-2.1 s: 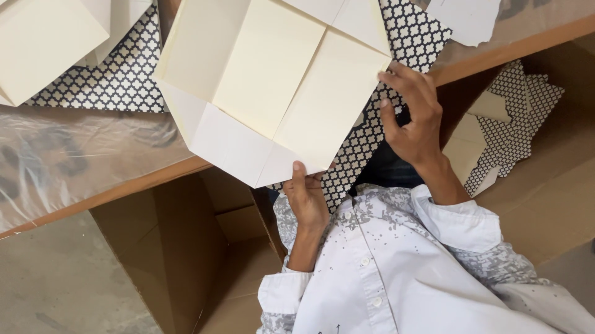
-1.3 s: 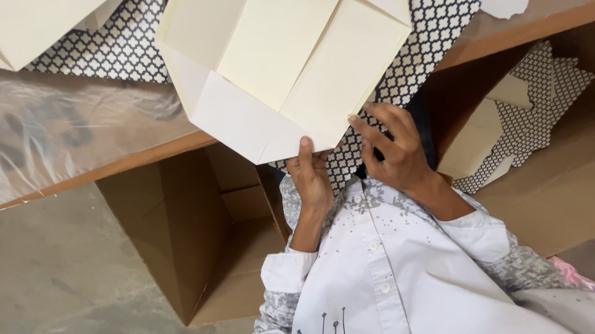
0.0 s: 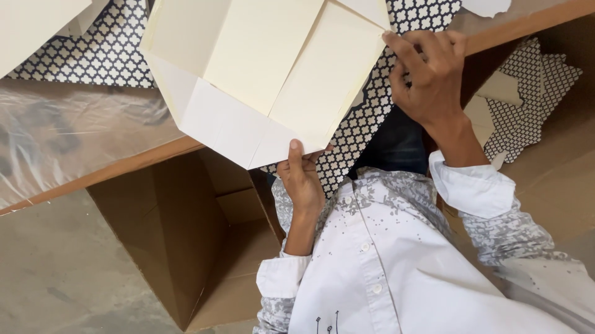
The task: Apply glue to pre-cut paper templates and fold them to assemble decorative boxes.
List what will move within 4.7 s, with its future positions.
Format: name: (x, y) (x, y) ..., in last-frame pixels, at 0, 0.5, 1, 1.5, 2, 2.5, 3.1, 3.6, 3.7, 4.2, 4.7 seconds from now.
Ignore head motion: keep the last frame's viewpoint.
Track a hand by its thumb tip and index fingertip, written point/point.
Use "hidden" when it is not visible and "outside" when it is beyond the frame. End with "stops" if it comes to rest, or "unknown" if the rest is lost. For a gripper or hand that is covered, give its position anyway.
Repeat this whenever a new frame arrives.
cream box template with navy patterned lid: (268, 51) (268, 52) (266, 53) (265, 51) (265, 54) (263, 52) (257, 61) (199, 76) (205, 62) (205, 57) (222, 60)
left hand: (293, 142)/(314, 140) (292, 142)/(314, 140) (293, 140)/(314, 137) (290, 139)/(305, 135) (289, 141)/(308, 134) (289, 141)/(307, 136) (285, 159)/(300, 146) (369, 146)/(384, 123) (400, 160)/(404, 136) (255, 146)/(243, 124) (269, 135)/(267, 130)
right hand: (405, 63)/(389, 41) (405, 68)/(387, 48) (382, 92)/(366, 67) (343, 150)/(321, 138) (354, 119)/(331, 114) (386, 77)/(370, 54) (433, 92)/(443, 64) (493, 18)/outside (484, 0)/outside outside outside

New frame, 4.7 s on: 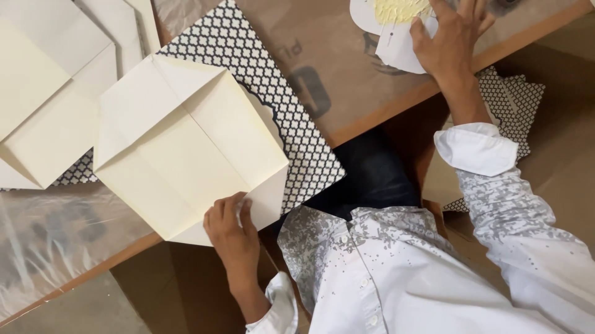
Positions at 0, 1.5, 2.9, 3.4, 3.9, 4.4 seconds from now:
cream box template with navy patterned lid: (195, 148) (199, 158) (196, 162) (196, 160) (194, 159) (211, 156)
left hand: (245, 201)/(242, 197) (257, 183)/(261, 183) (254, 180)/(259, 182) (253, 177)/(258, 178) (253, 177)/(259, 179) (254, 169)/(251, 161)
right hand: (422, 31)/outside (315, 150)/(297, 140) (324, 164)/(298, 168) (319, 175)/(299, 188) (317, 133)/(291, 139) (327, 184)/(322, 165)

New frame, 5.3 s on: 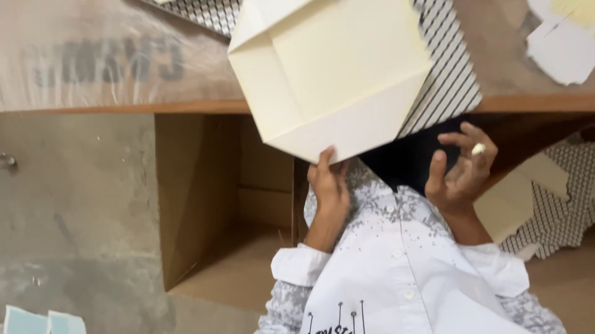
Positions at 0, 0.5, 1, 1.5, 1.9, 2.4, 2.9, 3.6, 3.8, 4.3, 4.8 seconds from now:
cream box template with navy patterned lid: (335, 56) (290, 23) hidden outside outside outside hidden hidden hidden hidden hidden
cream box template with navy patterned lid: outside outside outside outside outside outside outside (382, 15) (390, 13) (401, 12) (403, 12)
left hand: (337, 146)/(333, 141) (320, 149)/(303, 132) outside (323, 140)/(320, 129) (281, 141)/(281, 135) outside (337, 77)/(330, 83) (371, 115)/(360, 119) (372, 114)/(359, 119) (372, 114)/(360, 119) (373, 111)/(363, 107)
right hand: (442, 147)/(483, 144) (471, 143)/(540, 143) (513, 165)/outside (489, 168)/(562, 160) (486, 162)/(545, 141) (535, 151)/outside (540, 120)/(574, 93) (593, 57)/outside (591, 65)/outside (591, 62)/outside (587, 68)/outside

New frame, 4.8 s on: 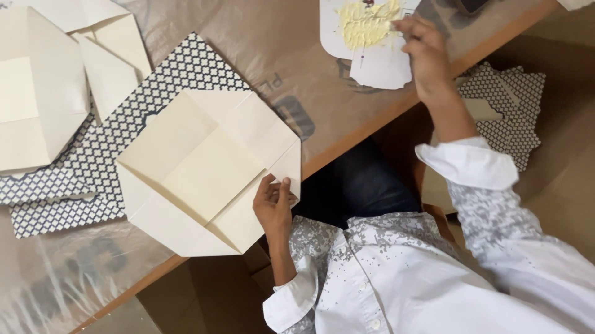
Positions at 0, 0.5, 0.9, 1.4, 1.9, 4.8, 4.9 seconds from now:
cream box template with navy patterned lid: (205, 169) (190, 162) (192, 158) (199, 155) (194, 152) hidden hidden
left hand: (287, 177)/(280, 177) (282, 166)/(285, 167) (286, 169)/(289, 171) (287, 170)/(290, 172) (281, 169)/(284, 168) unknown
right hand: (405, 49)/(394, 28) (345, 146)/(336, 115) (319, 148)/(306, 120) (327, 146)/(308, 125) (333, 188)/(311, 187) (345, 155)/(376, 111) (347, 152)/(377, 106)

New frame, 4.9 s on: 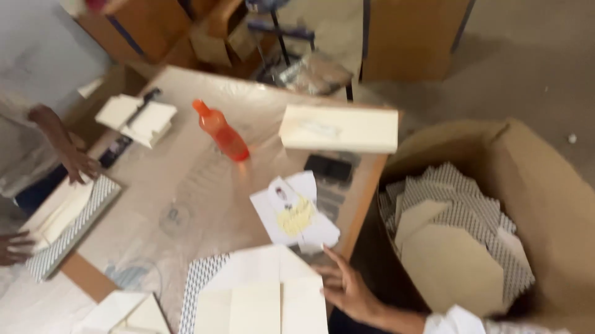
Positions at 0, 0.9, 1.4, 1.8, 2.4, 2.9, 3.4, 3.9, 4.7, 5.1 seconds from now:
cream box template with navy patterned lid: hidden hidden (267, 311) (264, 308) (257, 310) (258, 308) (252, 306) (245, 308) (252, 312) (251, 311)
right hand: (322, 290)/(325, 244) (331, 279)/(329, 245) (332, 274)/(325, 243) (329, 269)/(319, 254) (330, 271)/(315, 257) (331, 281)/(317, 273) (338, 312)/(319, 307) (339, 332)/outside (325, 262)/(309, 260) (336, 295)/(313, 290)

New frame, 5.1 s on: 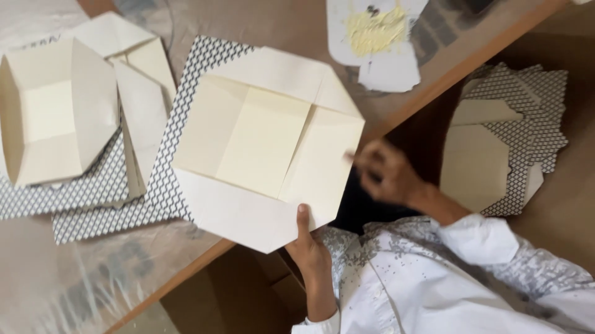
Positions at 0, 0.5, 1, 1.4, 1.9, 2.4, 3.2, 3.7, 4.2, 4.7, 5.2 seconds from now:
cream box template with navy patterned lid: (263, 144) (226, 137) (194, 131) (268, 154) (274, 146) (273, 147) (266, 152) (264, 147) (267, 142) (263, 140) (254, 136)
right hand: (363, 174)/(346, 158) (380, 148)/(382, 128) (394, 140)/(408, 111) (400, 91)/(407, 62) (407, 50)/(415, 24) (400, 54)/(408, 26) (427, 68)/(420, 50) (376, 135)/(365, 112) (371, 119)/(354, 95) (369, 136)/(350, 119) (370, 189)/(355, 166)

